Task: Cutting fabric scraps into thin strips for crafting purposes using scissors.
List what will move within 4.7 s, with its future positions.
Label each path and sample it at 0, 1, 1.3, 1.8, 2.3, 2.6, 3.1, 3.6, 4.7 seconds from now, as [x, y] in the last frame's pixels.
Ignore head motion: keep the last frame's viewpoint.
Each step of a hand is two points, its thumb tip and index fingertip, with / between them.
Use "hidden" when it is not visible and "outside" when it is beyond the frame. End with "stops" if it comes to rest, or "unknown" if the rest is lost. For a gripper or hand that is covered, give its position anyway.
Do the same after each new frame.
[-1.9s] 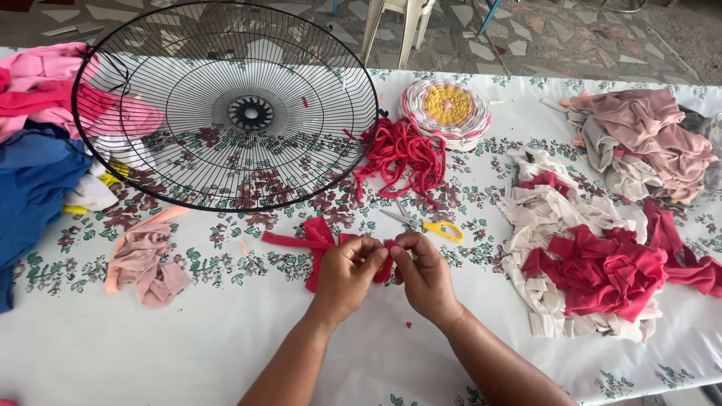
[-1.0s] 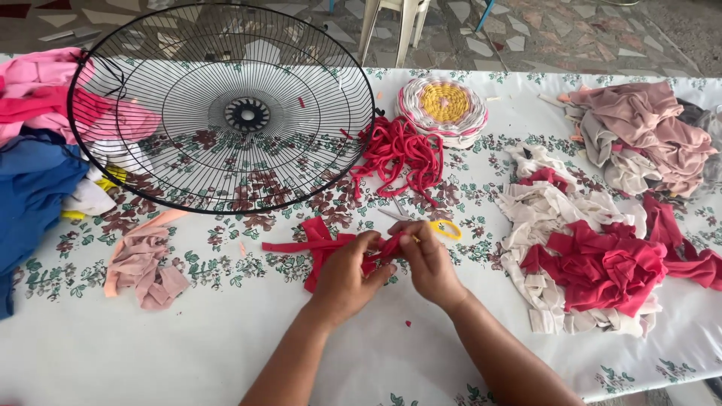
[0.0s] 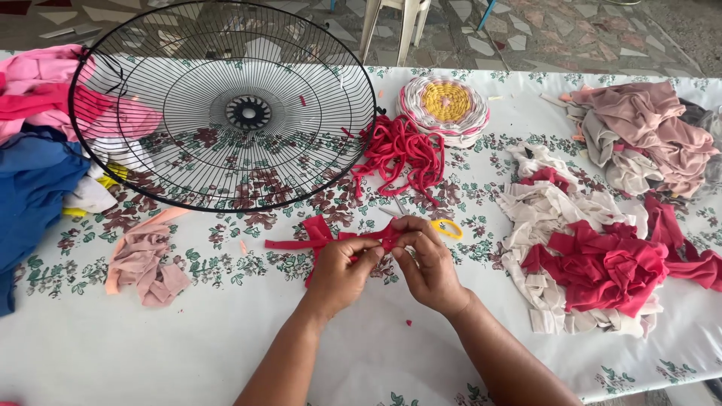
red fabric strip: [384, 238] [385, 239] [382, 241] [385, 236] [387, 246] [387, 248] stops

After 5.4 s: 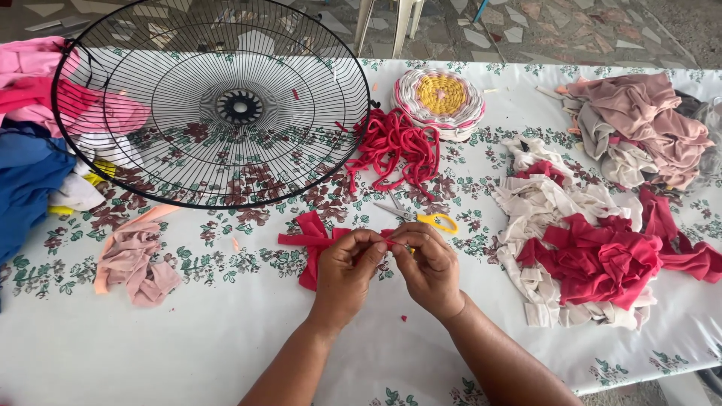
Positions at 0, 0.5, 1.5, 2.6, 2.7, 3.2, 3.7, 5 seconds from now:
left hand: [384, 247]/[386, 247] [386, 246]/[370, 234] [377, 246]/[377, 249] [389, 252]/[390, 256] [385, 255]/[386, 254] [379, 260]/[386, 258] [381, 256]/[381, 255] [369, 252]/[370, 255]
right hand: [394, 247]/[394, 245] [398, 239]/[393, 243] [398, 244]/[393, 248] [398, 248]/[397, 246] [395, 249]/[393, 248] [403, 234]/[393, 239] [386, 247]/[385, 245] [400, 253]/[390, 246]

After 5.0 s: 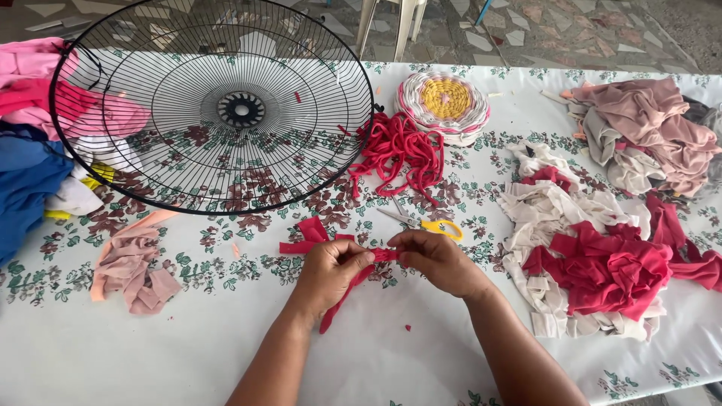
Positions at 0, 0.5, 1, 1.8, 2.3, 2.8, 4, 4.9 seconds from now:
left hand: [371, 260]/[372, 263] [361, 259]/[363, 261] [357, 262]/[361, 261] [375, 253]/[378, 250] [373, 251]/[378, 250] [376, 253]/[377, 256] [365, 249]/[361, 246] [365, 250]/[366, 257]
right hand: [403, 260]/[393, 253] [404, 256]/[397, 252] [401, 256]/[396, 253] [382, 264]/[388, 250] [395, 250]/[388, 248] [395, 251]/[385, 234] [409, 254]/[406, 251] [398, 260]/[397, 257]

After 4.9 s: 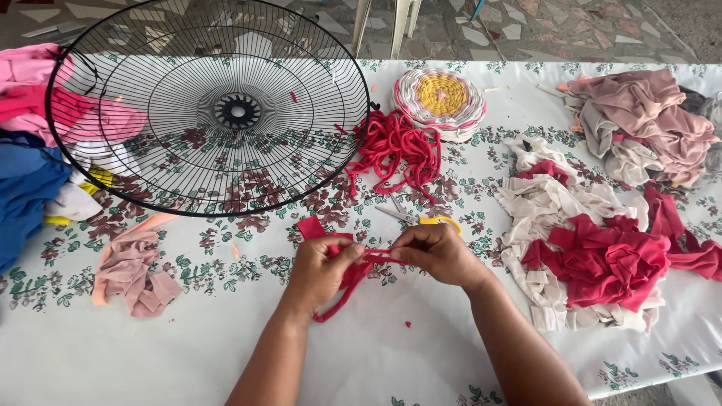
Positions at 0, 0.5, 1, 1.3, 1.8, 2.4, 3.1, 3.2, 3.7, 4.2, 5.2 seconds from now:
red fabric strip: [376, 255] [357, 224] [374, 268] [385, 265] [382, 227] [376, 238] [371, 222] [387, 240] [373, 243] [354, 229] [389, 254]
left hand: [363, 249]/[364, 256] [293, 218]/[296, 222] [381, 263]/[380, 263] [388, 259]/[390, 271] [312, 222]/[318, 236] [342, 234]/[351, 245] [293, 220]/[300, 228] [331, 241]/[324, 212] [347, 230]/[350, 250] [271, 219]/[274, 238] [387, 257]/[389, 266]
right hand: [397, 258]/[396, 255] [427, 229]/[425, 230] [380, 237]/[392, 267] [387, 237]/[398, 259] [447, 208]/[453, 237] [399, 226]/[412, 255] [440, 208]/[446, 238] [419, 215]/[427, 247] [393, 234]/[416, 262] [421, 214]/[433, 244] [401, 244]/[407, 263]

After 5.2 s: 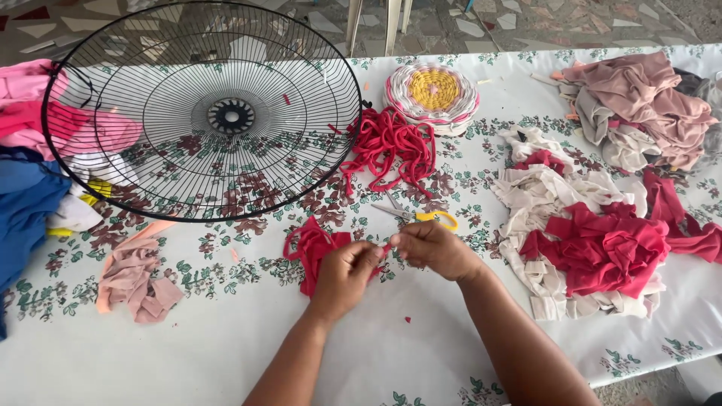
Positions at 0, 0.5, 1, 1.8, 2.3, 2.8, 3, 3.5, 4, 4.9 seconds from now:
red fabric strip: [384, 249] [381, 233] [407, 223] [396, 224] [392, 232] [398, 231] [404, 227] [337, 234] [371, 235] [385, 244]
left hand: [381, 252]/[384, 262] [364, 242]/[368, 247] [368, 245]/[363, 273] [355, 238]/[352, 266] [363, 250]/[360, 276] [354, 250]/[354, 269] [347, 243]/[346, 267] [325, 221]/[338, 233] [292, 215]/[303, 227] [372, 245]/[383, 261]
right hand: [395, 239]/[402, 257] [406, 223]/[398, 232] [458, 200]/[444, 210] [447, 201]/[446, 213] [451, 197]/[438, 193] [458, 194]/[455, 192] [480, 191]/[481, 179] [377, 249]/[372, 228] [437, 210]/[439, 228] [394, 229]/[404, 252]

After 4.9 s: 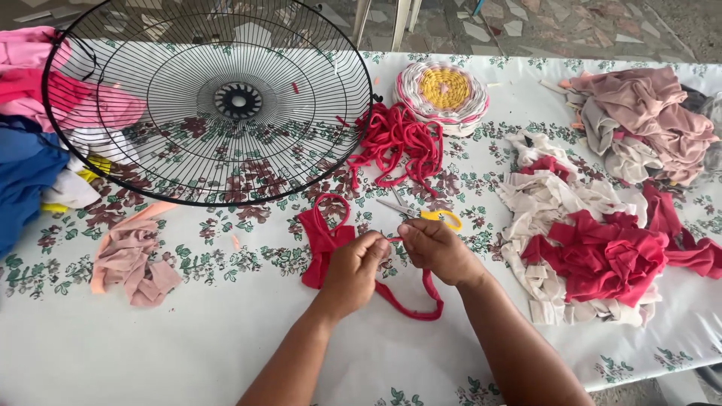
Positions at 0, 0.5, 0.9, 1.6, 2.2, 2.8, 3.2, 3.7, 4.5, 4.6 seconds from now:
red fabric strip: [394, 241] [367, 209] [357, 206] [376, 255] [370, 222] [366, 217] [374, 259] [383, 230] [381, 226] [382, 225]
left hand: [382, 242]/[392, 259] [279, 212]/[290, 218] [245, 214]/[257, 218] [404, 264]/[394, 229] [327, 215]/[334, 233] [303, 210]/[306, 217] [395, 270]/[394, 242] [353, 231]/[358, 237] [344, 230]/[349, 234] [345, 229]/[349, 233]
right hand: [404, 227]/[413, 251] [455, 199]/[459, 219] [469, 192]/[473, 213] [378, 245]/[384, 266] [408, 211]/[412, 237] [421, 211]/[419, 236] [381, 247]/[387, 264] [412, 216]/[419, 240] [418, 211]/[419, 230] [423, 210]/[424, 232]

